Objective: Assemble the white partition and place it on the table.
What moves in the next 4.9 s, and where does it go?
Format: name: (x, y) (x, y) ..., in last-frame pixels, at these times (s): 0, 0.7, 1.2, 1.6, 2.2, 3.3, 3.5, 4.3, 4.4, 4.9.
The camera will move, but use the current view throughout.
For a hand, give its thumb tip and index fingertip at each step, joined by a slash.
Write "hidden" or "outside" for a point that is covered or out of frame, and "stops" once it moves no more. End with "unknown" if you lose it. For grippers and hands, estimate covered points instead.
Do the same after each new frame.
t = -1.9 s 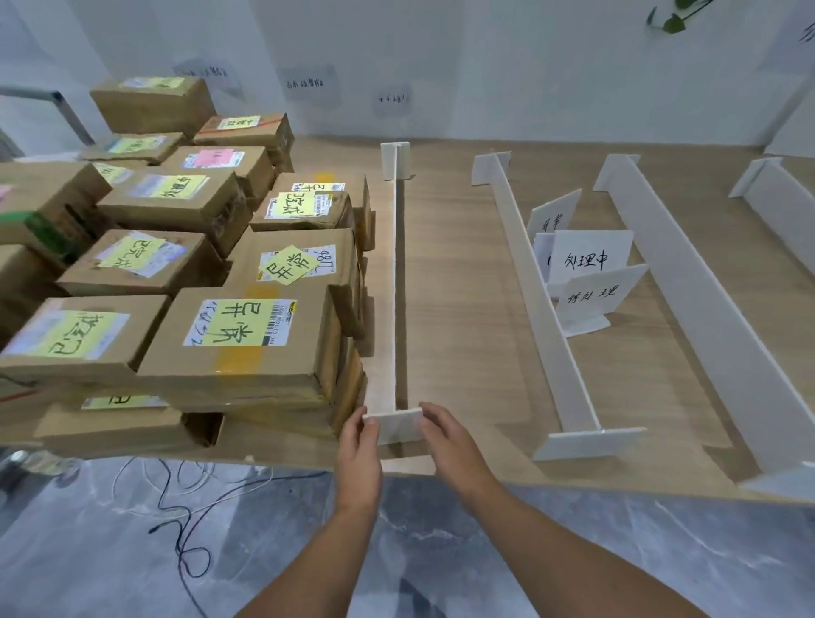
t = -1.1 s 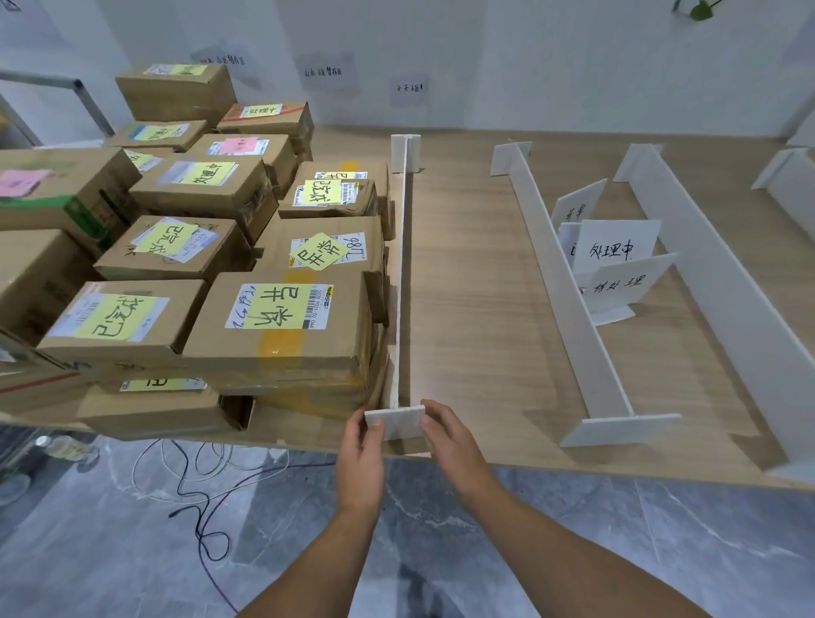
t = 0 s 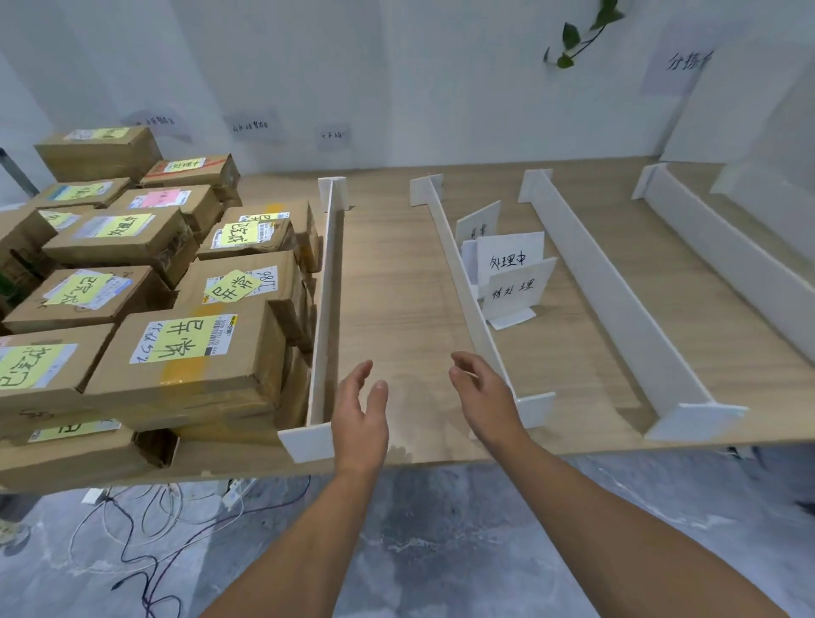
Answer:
left hand: (380, 380)/(372, 358) (501, 383)/(507, 380) (505, 376)/(511, 375) (482, 401)/(483, 391) (491, 376)/(483, 359) (657, 345)/(642, 327) (678, 341)/(658, 328) (700, 345)/(678, 326) (695, 343)/(673, 324) (662, 335)/(647, 328)
right hand: (455, 366)/(449, 354) (525, 395)/(510, 391) (525, 399)/(510, 387) (518, 401)/(506, 388) (554, 383)/(546, 369) (746, 363)/(733, 348) (741, 356)/(723, 346) (710, 372)/(690, 352) (709, 370)/(688, 352) (690, 336)/(676, 328)

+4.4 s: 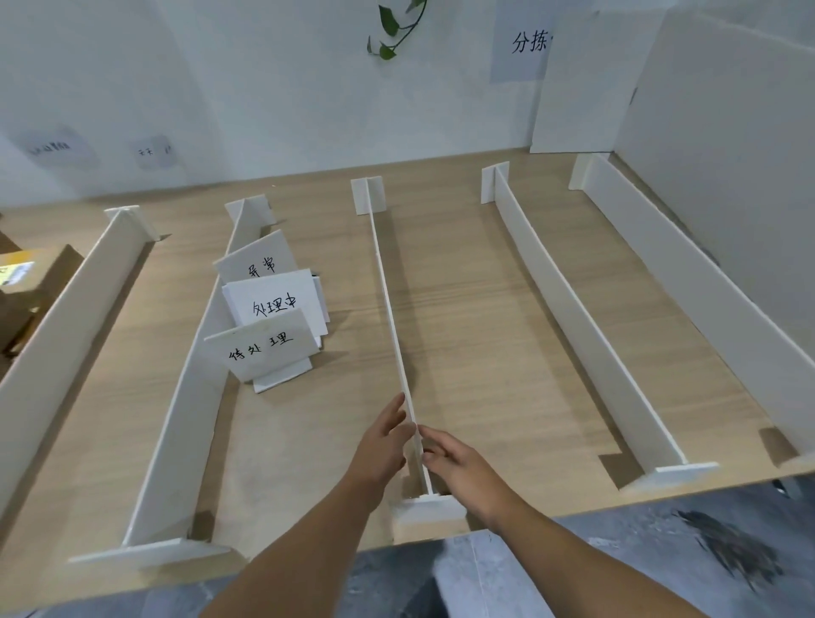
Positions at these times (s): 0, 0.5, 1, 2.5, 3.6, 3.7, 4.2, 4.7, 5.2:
long white partition with end feet: (395, 325) (390, 324) (384, 328) (348, 286) stops
white sign reading 待处理: (262, 347) (262, 347) (262, 347) (258, 346) (77, 277) (94, 270) (154, 232) (171, 226) (169, 227)
left hand: (411, 421)/(403, 391) (367, 416)/(369, 400) (381, 462)/(390, 452) (211, 364)/(215, 330) (7, 288)/outside (29, 275)/(20, 243) (112, 232)/(110, 217) (135, 224)/(137, 216) (127, 227)/(118, 212)
right hand: (423, 455)/(415, 427) (405, 413)/(402, 398) (400, 425)/(395, 413) (269, 324)/(282, 308) (104, 261)/(109, 233) (113, 255)/(123, 230) (165, 227)/(173, 209) (180, 224)/(192, 204) (176, 219)/(194, 204)

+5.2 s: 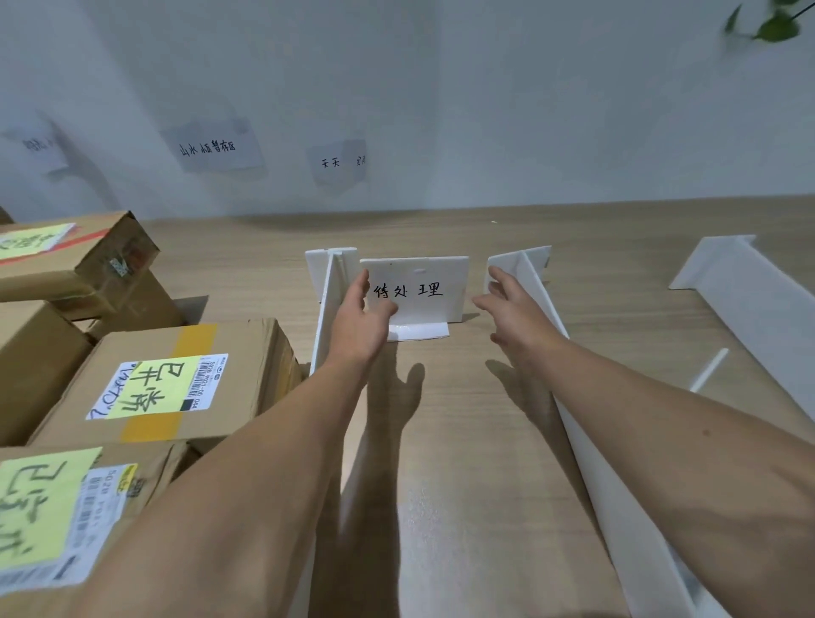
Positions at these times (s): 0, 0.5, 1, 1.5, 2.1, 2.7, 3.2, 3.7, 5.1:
white sign reading 处理中: outside outside outside (760, 547) (804, 306) (681, 220) (633, 266) (626, 265) (626, 265)
left hand: (392, 304)/(365, 270) (564, 443)/(502, 343) outside outside outside (714, 215)/(662, 193) (630, 272)/(596, 257) (630, 273)/(583, 257) (806, 566)/(734, 510)
right hand: (475, 294)/(489, 264) (691, 442)/(674, 345) outside outside outside (778, 223)/(773, 187) (704, 269)/(697, 239) (707, 277)/(701, 255) outside

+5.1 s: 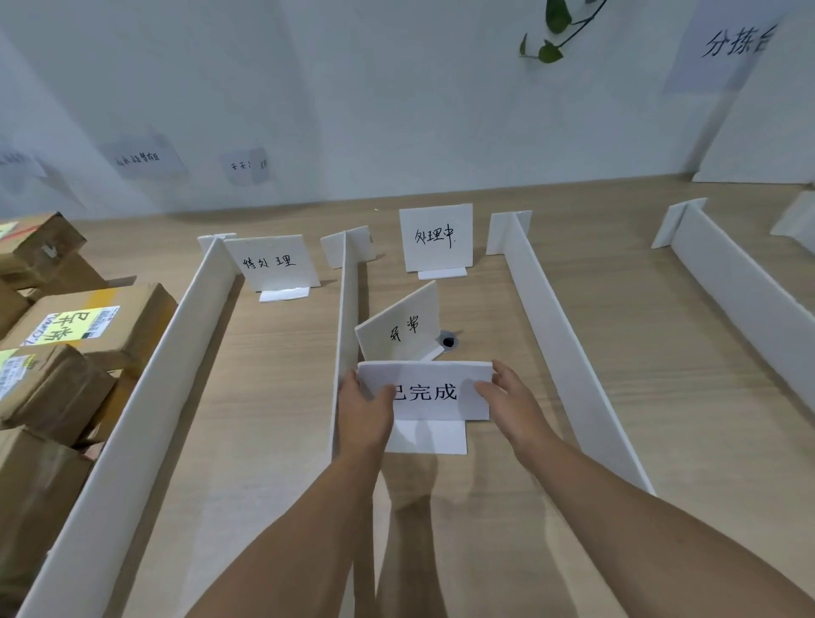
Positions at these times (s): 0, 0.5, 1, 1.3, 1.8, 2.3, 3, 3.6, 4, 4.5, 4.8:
white sign reading 已完成: (425, 392) (443, 386) (554, 391) (728, 420) outside outside (660, 248) (612, 242) stops
left hand: (393, 390)/(378, 370) (400, 395)/(405, 365) (502, 400)/(495, 357) (733, 442)/(698, 383) outside outside/(789, 276) (650, 238)/(654, 219) (603, 237)/(601, 217) (613, 234)/(579, 224) (656, 238)/(602, 225) (638, 296)/(585, 266)
right hand: (479, 383)/(478, 367) (500, 375)/(523, 341) (681, 400)/(710, 337) outside outside outside (728, 240)/(727, 214) (658, 244)/(658, 223) (650, 240)/(660, 226) (689, 251)/(687, 235) (704, 299)/(700, 269)

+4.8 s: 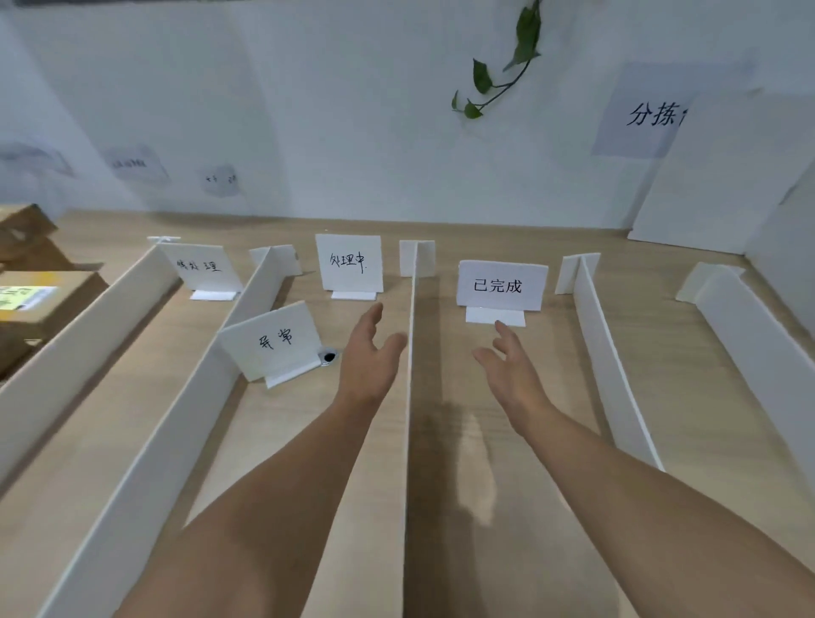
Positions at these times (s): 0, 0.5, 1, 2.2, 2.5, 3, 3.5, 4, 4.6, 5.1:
white sign reading 异常: (273, 340) (273, 340) (275, 341) (343, 419) (490, 458) (769, 369) (689, 296) (650, 285) stops
left hand: (402, 336)/(379, 305) (168, 417)/(164, 379) (225, 366)/(216, 337) (222, 508)/(219, 410) (427, 565)/(422, 450) (789, 384)/outside (707, 293)/(699, 267) (662, 286)/(640, 266) (705, 314)/(693, 283) (721, 551)/(701, 520)
right hand: (478, 347)/(497, 321) (306, 389)/(334, 354) (293, 336)/(318, 320) (347, 476)/(378, 399) (577, 585)/(598, 504) outside (754, 292)/(747, 281) (699, 289)/(687, 281) (756, 324)/(752, 314) outside

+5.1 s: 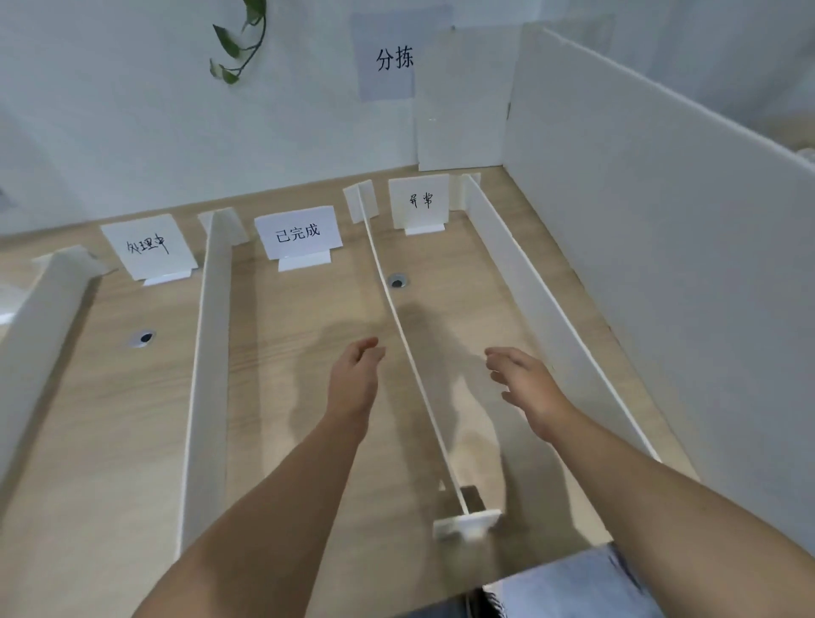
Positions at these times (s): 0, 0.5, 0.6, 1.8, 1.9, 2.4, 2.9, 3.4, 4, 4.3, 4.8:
long white partition with end feet: (208, 370) (208, 370) (208, 370) (208, 370) (208, 370) (245, 358) (212, 396) (186, 418) (146, 462) (132, 472) (131, 485)
left hand: (382, 352)/(381, 341) (449, 535)/(452, 516) (447, 548)/(449, 528) outside/(215, 593) outside outside/(132, 611) outside outside/(166, 584) outside/(172, 588) outside outside
right hand: (487, 360)/(480, 353) (505, 520)/(493, 499) (501, 541)/(489, 522) (351, 586)/(343, 544) (297, 612)/(289, 572) outside outside outside outside outside outside

